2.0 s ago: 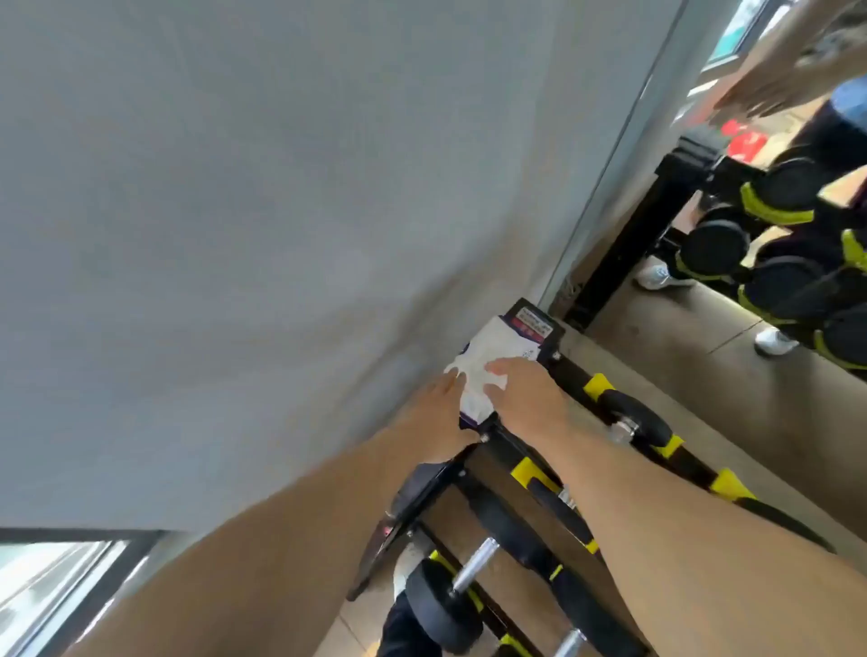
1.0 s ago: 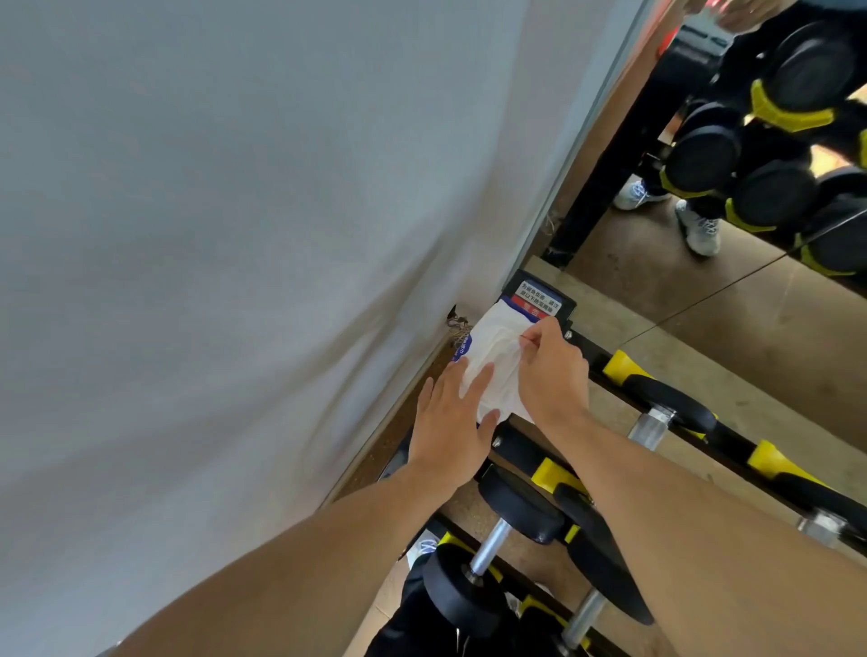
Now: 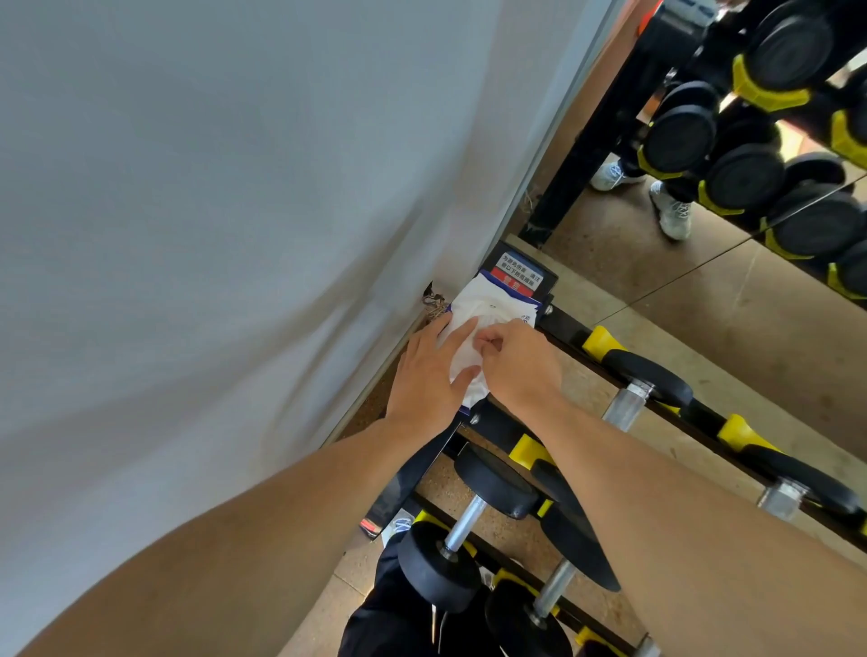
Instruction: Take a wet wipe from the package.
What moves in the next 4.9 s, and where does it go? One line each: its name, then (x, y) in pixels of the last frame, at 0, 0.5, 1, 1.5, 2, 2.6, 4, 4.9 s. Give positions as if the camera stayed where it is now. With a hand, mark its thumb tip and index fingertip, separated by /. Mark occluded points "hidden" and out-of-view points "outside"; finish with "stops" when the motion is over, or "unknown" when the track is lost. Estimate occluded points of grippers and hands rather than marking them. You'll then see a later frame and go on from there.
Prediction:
white wet wipe: (477, 339) (479, 338) (494, 321) (493, 370) (493, 391) (510, 410) (494, 410) (504, 378)
left hand: (478, 363)/(467, 315) (475, 363)/(455, 317) (473, 363)/(451, 313) (477, 346)/(478, 336) (466, 357)/(470, 335) (515, 383)/(484, 355) (481, 386)/(484, 367) (457, 376)/(437, 363)
right hand: (484, 334)/(473, 336) (489, 323)/(481, 322) (530, 270)/(517, 269) (496, 327)/(504, 317) (492, 355)/(495, 361) (536, 365)/(540, 355) (510, 391)/(508, 378) (598, 357)/(605, 363)

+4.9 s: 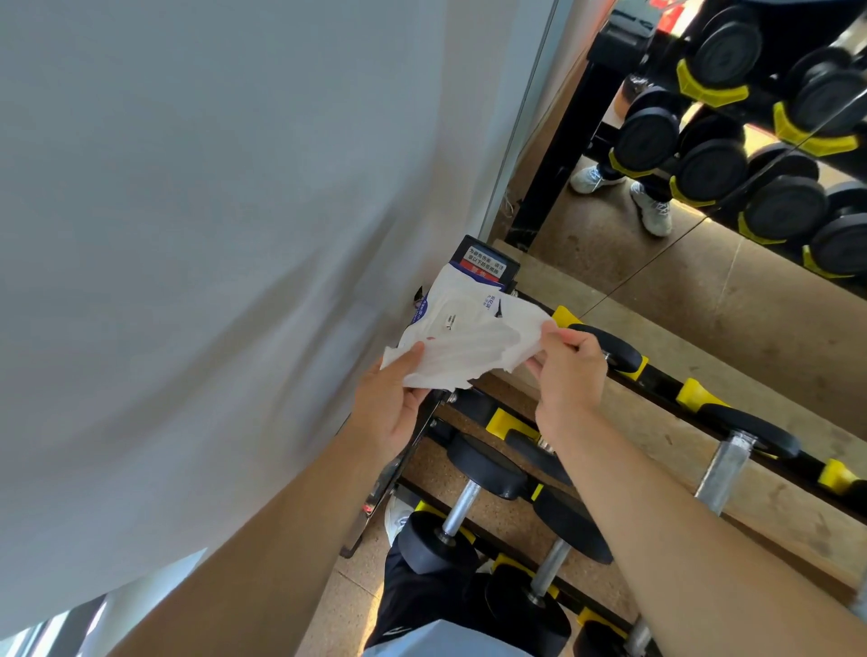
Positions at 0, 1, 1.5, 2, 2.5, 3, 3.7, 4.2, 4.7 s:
white wet wipe: (467, 351) (468, 384) (520, 401) (475, 365) (508, 368) (577, 425) (637, 485) (622, 433) (611, 414)
flip lid of the wet wipe package: (485, 333) (485, 333) (485, 333) (453, 326) stops
left hand: (425, 351)/(411, 344) (431, 288)/(417, 291) (461, 284)/(458, 272) (439, 308)/(420, 286) (458, 346)/(467, 356) (572, 442)/(562, 422) (562, 556)/(581, 539) (525, 437)/(523, 457) (503, 413)/(511, 400)
right hand: (548, 327)/(553, 331) (471, 397)/(500, 409) (505, 392)/(493, 371) (470, 359)/(459, 329) (499, 341)/(495, 333) (606, 382)/(581, 369) (711, 415)/(698, 418) (719, 401)/(708, 400) (656, 388)/(633, 380)

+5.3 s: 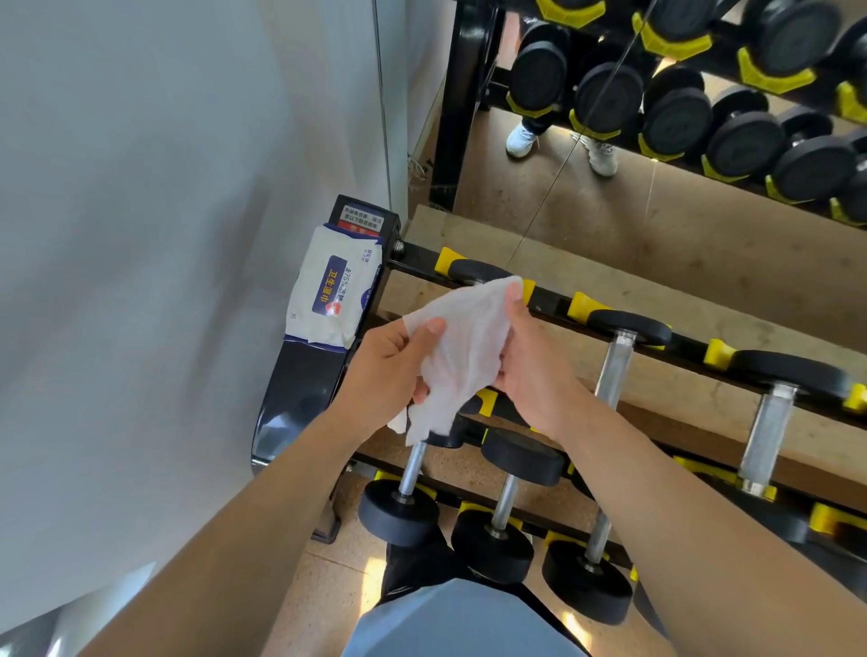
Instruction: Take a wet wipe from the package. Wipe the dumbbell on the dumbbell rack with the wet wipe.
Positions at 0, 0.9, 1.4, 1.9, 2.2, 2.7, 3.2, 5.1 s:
white wet wipe: (461, 352) (452, 375) (470, 383) (464, 331) (455, 357) (507, 355) (468, 277) (492, 314)
small white piece of wet wipe: (398, 420) (382, 426) (402, 429) (423, 451) (421, 430) (408, 443) (381, 441) (380, 436)
left hand: (433, 320)/(437, 348) (415, 326)/(425, 347) (457, 355)/(463, 359) (413, 375)/(405, 353) (444, 398)/(407, 349) (452, 399)/(415, 340) (453, 403)/(427, 345) (449, 406)/(412, 332)
right hand: (504, 287)/(471, 304) (452, 336)/(454, 352) (465, 362)/(457, 355) (468, 350)/(442, 333) (443, 385)/(429, 371) (504, 332)/(496, 339) (478, 301)/(458, 290) (505, 295)/(493, 305)

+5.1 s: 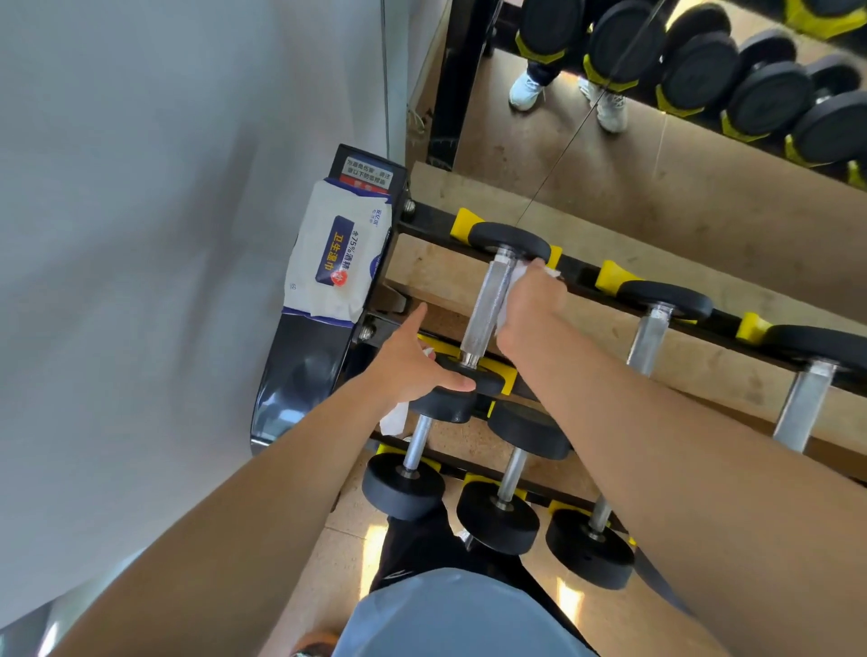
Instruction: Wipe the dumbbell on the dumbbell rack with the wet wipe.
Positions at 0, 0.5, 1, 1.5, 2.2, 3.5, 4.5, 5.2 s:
white wet wipe: (518, 284) (479, 333) (495, 272) (486, 363) (489, 346) (528, 267) (498, 270) (459, 359)
small white piece of wet wipe: (394, 419) (393, 420) (393, 419) (393, 415) (390, 413) (391, 421) (388, 423) (406, 404)
right hand: (534, 264)/(517, 275) (503, 288)/(471, 304) (511, 292)/(479, 266) (497, 363)/(469, 365) (507, 309)/(501, 343) (535, 265)/(520, 279) (522, 297)/(494, 266) (490, 353)/(469, 334)

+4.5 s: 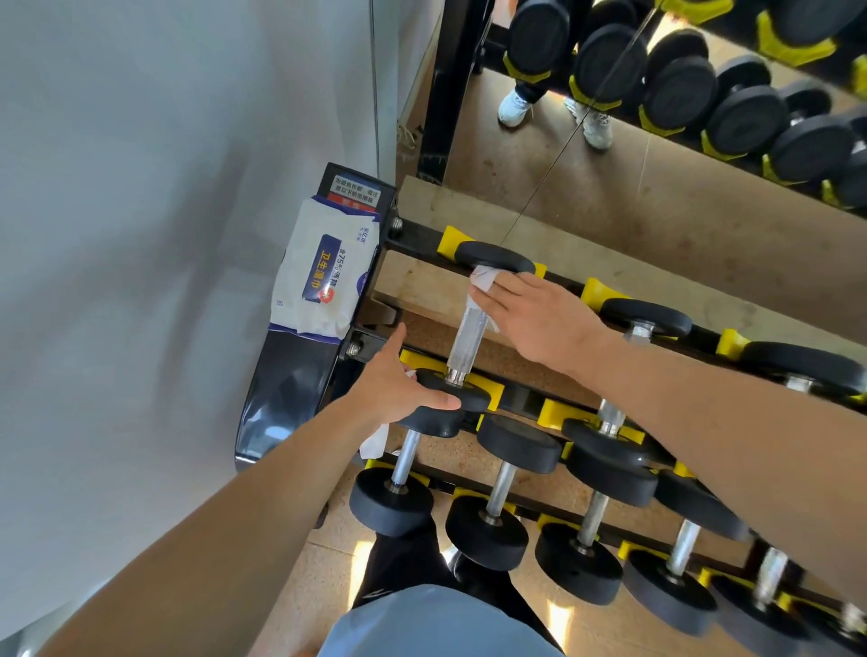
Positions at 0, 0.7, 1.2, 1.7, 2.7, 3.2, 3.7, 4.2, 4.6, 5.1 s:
white wet wipe: (484, 287) (445, 376) (522, 393) (719, 478) (712, 422) (688, 411) (682, 401) (627, 351) (600, 430) (686, 362)
small white piece of wet wipe: (374, 440) (392, 421) (407, 407) (671, 572) (615, 479) (613, 474) (604, 471) (521, 380) (571, 401) (551, 399)
left hand: (459, 401)/(404, 323) (453, 409)/(403, 327) (434, 389)/(409, 351) (711, 447)/(686, 466) (696, 413)/(689, 425) (676, 397)/(668, 399) (670, 395)/(670, 395) (527, 394)/(524, 371) (603, 383)/(586, 374) (556, 360)/(582, 395)
right hand: (507, 315)/(480, 284) (475, 371)/(455, 351) (537, 365)/(517, 369) (727, 437)/(690, 440) (700, 376)/(697, 387) (710, 404)/(663, 386) (692, 389)/(654, 378) (644, 355)/(614, 345) (629, 446)/(597, 416) (699, 372)/(685, 378)

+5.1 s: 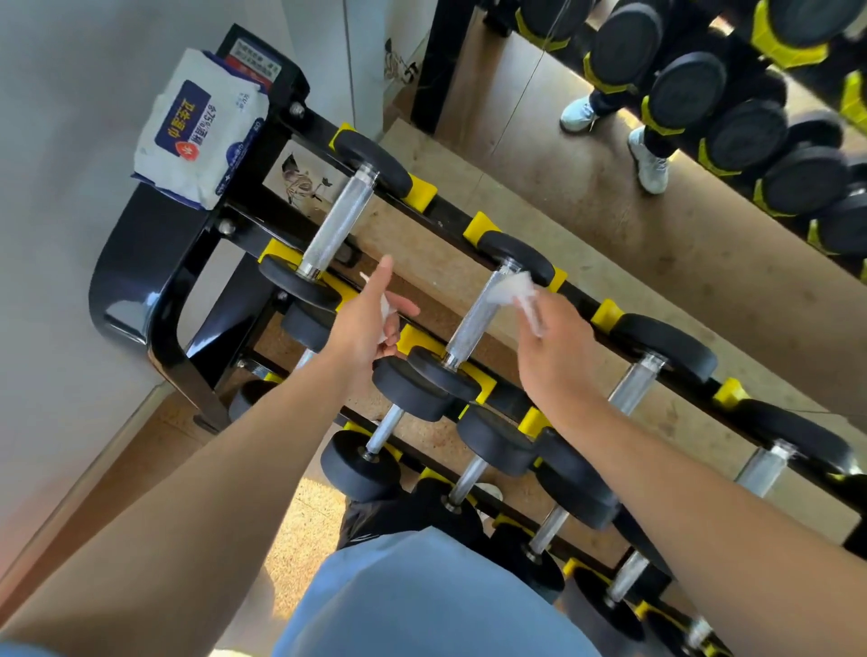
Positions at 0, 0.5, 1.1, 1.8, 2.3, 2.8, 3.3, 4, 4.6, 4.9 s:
white wet wipe: (518, 295) (454, 358) (473, 362) (498, 298) (525, 286) (476, 290) (487, 368) (508, 343) (465, 332) (460, 326)
left hand: (392, 265)/(419, 313) (398, 288)/(426, 299) (401, 279)/(433, 305) (413, 277)/(437, 310) (416, 274)/(433, 307) (389, 289)/(424, 310) (387, 291)/(427, 310) (389, 289)/(428, 311) stops
right hand: (527, 308)/(514, 312) (462, 372)/(454, 384) (478, 356)/(474, 381) (505, 331)/(485, 278) (529, 290)/(512, 288) (494, 325)/(470, 302) (496, 364)/(471, 362) (534, 334)/(515, 326) (461, 361)/(461, 326) (475, 342)/(460, 346)

